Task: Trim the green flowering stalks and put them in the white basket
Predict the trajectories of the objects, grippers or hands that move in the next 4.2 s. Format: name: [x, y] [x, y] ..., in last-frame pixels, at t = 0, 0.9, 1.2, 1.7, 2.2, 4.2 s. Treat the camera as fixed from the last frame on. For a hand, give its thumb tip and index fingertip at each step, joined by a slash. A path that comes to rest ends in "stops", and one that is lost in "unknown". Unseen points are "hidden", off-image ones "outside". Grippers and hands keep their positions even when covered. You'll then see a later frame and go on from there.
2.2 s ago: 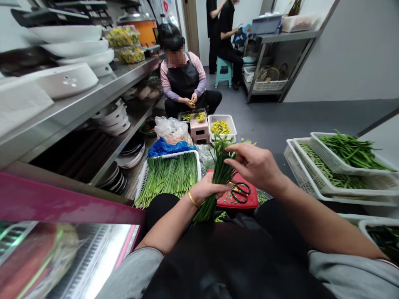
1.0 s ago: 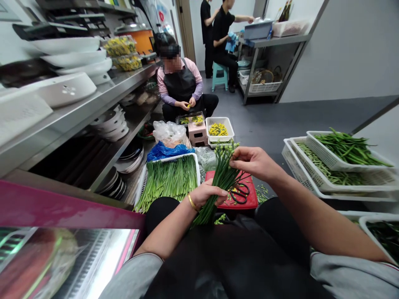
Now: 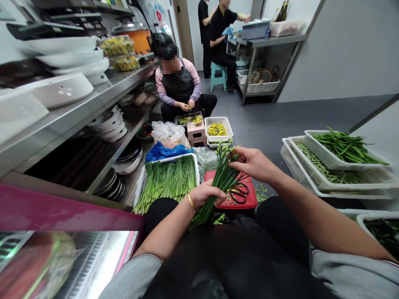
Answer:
bunch of green flowering stalks: [218, 183] [216, 182] [217, 181] [217, 181] [215, 180] [210, 166]
left hand: [226, 196]/[223, 197] [230, 190]/[221, 191] [232, 190]/[222, 192] [230, 188]/[222, 192] [227, 184]/[223, 185] [229, 171]/[217, 163]
right hand: [229, 164]/[231, 164] [229, 167]/[228, 161] [228, 170]/[225, 161] [226, 172]/[233, 171] [232, 166]/[235, 162] [182, 150]/[206, 153]

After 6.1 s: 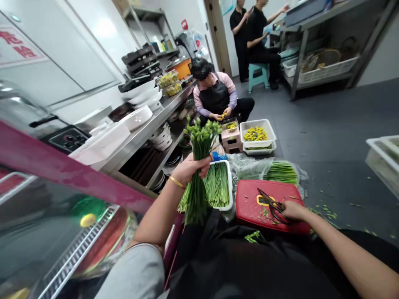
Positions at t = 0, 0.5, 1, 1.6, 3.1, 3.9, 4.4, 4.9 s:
bunch of green flowering stalks: [199, 169] [209, 199] [243, 208] [247, 206] [251, 215] [246, 215] [232, 201] [233, 206]
black scissors: [272, 206] [329, 239] [299, 231] [296, 226] [300, 235] [303, 234] [281, 196] [278, 193]
left hand: [215, 160]/[212, 161] [231, 200]/[225, 201] [258, 201]/[267, 207] [266, 208]/[258, 211] [267, 219]/[274, 229] [263, 219]/[268, 229] [250, 196]/[249, 197] [252, 202]/[243, 207]
right hand: [284, 213]/[287, 216] [306, 244]/[324, 257] [305, 248]/[300, 244] [298, 238]/[296, 237] [291, 242]/[304, 255] [302, 247]/[316, 265] [281, 203]/[292, 212] [258, 188]/[256, 185]

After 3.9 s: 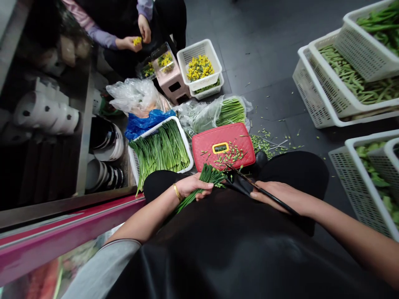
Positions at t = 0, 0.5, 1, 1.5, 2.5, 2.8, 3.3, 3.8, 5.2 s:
bunch of green flowering stalks: [198, 186] [179, 178] [180, 186] [181, 188] [183, 185] [186, 183] [181, 182] [184, 182] [177, 185]
black scissors: [249, 182] [229, 145] [230, 146] stops
left hand: [214, 186]/[222, 185] [196, 166]/[198, 162] [199, 173]/[193, 180] [195, 175]/[197, 179] [199, 171]/[194, 181] [199, 172]/[194, 181] [194, 170]/[189, 178] [199, 173]/[193, 180] [193, 175]/[186, 179]
right hand: [249, 191]/[259, 198] [229, 151]/[239, 153] [203, 152]/[201, 146] [201, 167]/[199, 168] [200, 164]/[203, 160] [211, 165]/[212, 169] [206, 150]/[211, 158] [198, 162]/[199, 165] [200, 171]/[198, 171]

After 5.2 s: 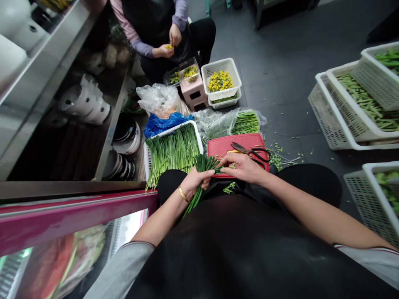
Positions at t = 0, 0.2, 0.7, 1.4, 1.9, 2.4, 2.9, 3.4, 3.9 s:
bunch of green flowering stalks: [199, 179] [200, 180] [199, 182] [35, 59] [213, 95] [191, 135] [184, 125] [199, 135] [208, 144]
right hand: [222, 170]/[220, 169] [222, 169]/[222, 169] [224, 170]/[223, 171] [187, 140]/[156, 89] [205, 136]/[196, 120] [194, 149]/[185, 152] [202, 87]/[204, 90] [234, 95]/[236, 99] [261, 128]/[257, 129]

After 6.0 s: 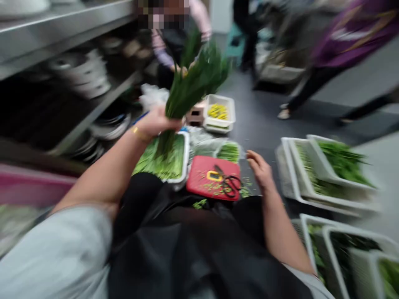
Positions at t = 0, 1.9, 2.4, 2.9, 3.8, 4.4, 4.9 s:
bunch of green flowering stalks: hidden hidden hidden [220, 150] [230, 144] [262, 127] [211, 137]
left hand: [182, 127]/[180, 122] [214, 151]/[213, 152] [211, 145]/[209, 140] [210, 148]/[209, 141] [206, 152]/[205, 152] [219, 143]/[218, 142] [219, 164]/[213, 161]

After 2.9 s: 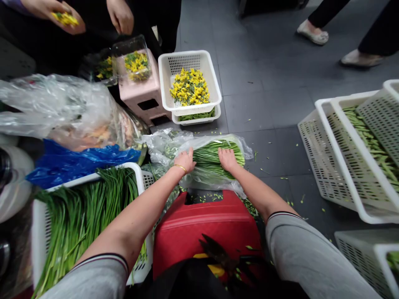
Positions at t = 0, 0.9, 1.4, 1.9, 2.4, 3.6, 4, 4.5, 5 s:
bunch of green flowering stalks: [215, 154] [229, 147] outside outside outside outside outside hidden hidden
left hand: [195, 163]/[191, 148] [193, 170]/[192, 166] [202, 210]/[201, 191] unknown
right hand: [222, 157]/[220, 148] [240, 145]/[236, 145] outside outside outside/[147, 293] unknown

